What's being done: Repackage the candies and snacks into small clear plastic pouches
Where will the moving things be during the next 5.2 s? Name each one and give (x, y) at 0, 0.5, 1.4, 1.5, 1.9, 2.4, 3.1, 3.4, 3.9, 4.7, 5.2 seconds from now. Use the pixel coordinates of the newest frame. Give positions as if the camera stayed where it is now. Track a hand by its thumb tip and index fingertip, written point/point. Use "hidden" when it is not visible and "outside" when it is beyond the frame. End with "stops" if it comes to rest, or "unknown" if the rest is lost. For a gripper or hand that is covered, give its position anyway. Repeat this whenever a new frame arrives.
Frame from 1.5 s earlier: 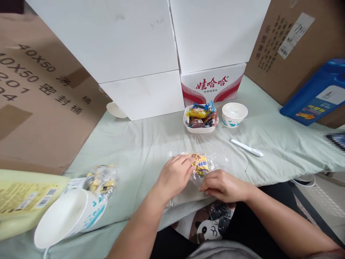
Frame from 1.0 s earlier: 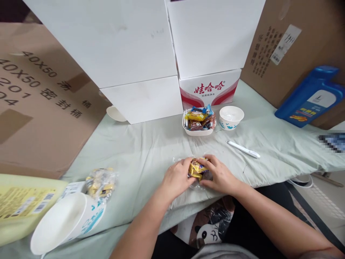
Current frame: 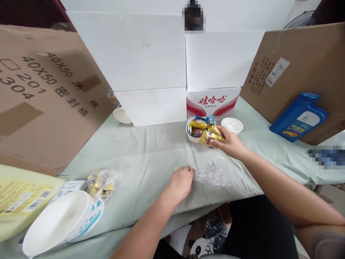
bunch of yellow wrapped candies: (212, 135) (196, 128) (198, 127) stops
clear plastic wrap sheet: (211, 173) (215, 177) (218, 179) (218, 179) (218, 179) (201, 177) (200, 183) (204, 184) (193, 178) (211, 175) (206, 186)
left hand: (186, 177)/(192, 179) (191, 181)/(194, 181) (197, 186)/(199, 183) (197, 186)/(199, 183) (197, 187)/(198, 184) (189, 184)/(191, 182) (187, 173)/(188, 164) (188, 171)/(188, 161) (177, 171)/(168, 156) (188, 199)/(189, 204) (186, 191)/(183, 191)
right hand: (208, 142)/(210, 132) (197, 136)/(197, 124) (204, 124)/(203, 122) (207, 117)/(206, 114) (205, 118)/(209, 117) (212, 190)/(205, 173) (226, 222)/(217, 203) (223, 190)/(219, 189) (205, 172)/(203, 155) (246, 201)/(223, 174) (236, 182)/(223, 190)

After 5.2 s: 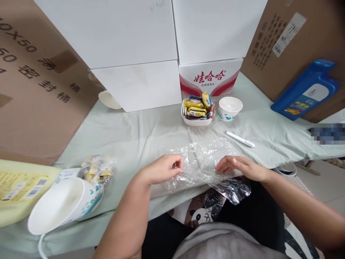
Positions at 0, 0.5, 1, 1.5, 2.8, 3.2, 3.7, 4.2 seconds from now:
clear plastic wrap sheet: (201, 167) (204, 170) (201, 163) (201, 156) (205, 155) (201, 156) (206, 156) (194, 157)
left hand: (182, 173)/(179, 173) (183, 165)/(178, 162) (183, 164)/(181, 156) (180, 155)/(177, 150) (194, 160)/(193, 149) (178, 150)/(179, 147) (204, 170)/(203, 151) (174, 151)/(168, 140)
right hand: (231, 162)/(218, 170) (231, 188)/(216, 159) (223, 151)/(222, 150) (228, 145)/(226, 146) (226, 144)/(227, 142) (225, 145)/(226, 142) (232, 143)/(232, 139) (210, 157)/(210, 143)

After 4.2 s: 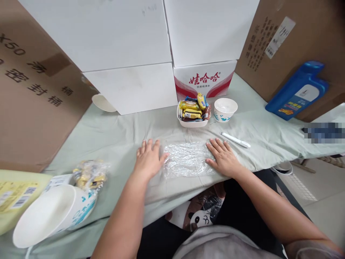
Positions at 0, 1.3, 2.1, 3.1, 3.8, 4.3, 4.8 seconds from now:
clear plastic wrap sheet: (191, 159) (200, 156) (202, 157) (200, 160) stops
left hand: (170, 154)/(164, 143) (170, 150)/(171, 150) (188, 155)/(187, 150) (216, 197)/(216, 166) (186, 162)/(196, 157) (193, 159)/(192, 159) (194, 167)/(198, 158)
right hand: (206, 159)/(206, 144) (228, 152)/(227, 152) (227, 152)/(228, 154) (198, 149)/(196, 144) (197, 154)/(193, 150) (212, 182)/(206, 177) (210, 176)/(204, 177)

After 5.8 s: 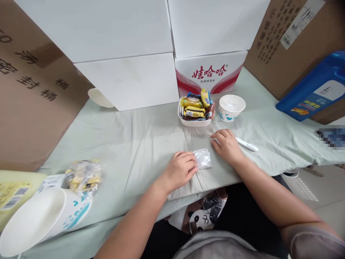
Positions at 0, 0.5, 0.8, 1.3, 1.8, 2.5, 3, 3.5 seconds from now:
clear plastic wrap sheet: (202, 159) (210, 129) (228, 107) hidden hidden hidden hidden hidden
white paper bowl with teal print: (231, 107) (231, 107) (231, 108) (243, 103) (247, 79) (243, 68) (243, 68) hidden
white tub of snacks: (196, 114) (196, 114) (196, 114) (196, 114) (196, 114) (199, 114) (218, 100) (248, 79)
left hand: (198, 168)/(198, 169) (183, 154)/(184, 154) (184, 155)/(186, 154) (185, 156)/(186, 155) (183, 154)/(186, 154) (183, 155)/(186, 154) (184, 155)/(187, 154) (187, 157)/(188, 155)
right hand: (210, 142)/(208, 141) (215, 132)/(210, 133) (227, 101)/(230, 107) (248, 108)/(247, 107) (247, 93)/(252, 81) (216, 109)/(215, 110) unknown

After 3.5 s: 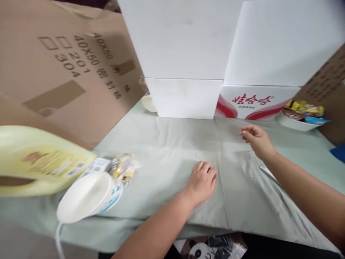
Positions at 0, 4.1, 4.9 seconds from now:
white paper bowl with teal print: (149, 104) (180, 162) (179, 156)
pile of plastic-wrapped snack bundles: hidden (137, 87) (140, 114)
left hand: (213, 179)/(214, 178) (148, 101)/(145, 97) (140, 132)/(141, 129)
right hand: (241, 132)/(241, 129) (192, 146)/(190, 152) (188, 144)/(188, 144)

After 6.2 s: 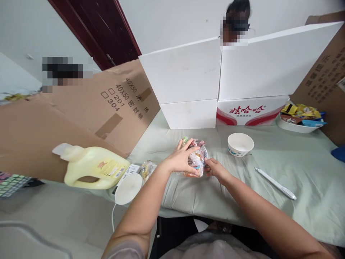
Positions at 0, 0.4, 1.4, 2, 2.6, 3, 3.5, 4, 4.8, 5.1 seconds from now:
clear plastic bowl: (198, 158) (193, 158) (188, 139) (191, 139) (205, 138) (215, 138) stops
pile of plastic-wrapped snack bundles: (193, 150) (189, 152) (176, 146) (170, 148) (173, 148) (174, 147) (172, 146) (171, 150) stops
plastic-wrapped orange snack bundle: (193, 168) (193, 168) hidden (179, 172) (179, 172) (179, 172) (179, 172) (179, 172) (194, 171) (235, 182)
left hand: (197, 173)/(198, 149) (190, 158)/(192, 159) (179, 154)/(176, 146) (191, 146)/(193, 140) (189, 146)/(191, 143) (196, 150)/(198, 141) (195, 147)/(193, 142) (189, 143)/(187, 135) (190, 181)/(191, 177) (222, 196)/(229, 195)
right hand: (203, 158)/(204, 163) (201, 162)/(206, 163) (189, 150)/(191, 149) (192, 149)/(194, 148) unknown

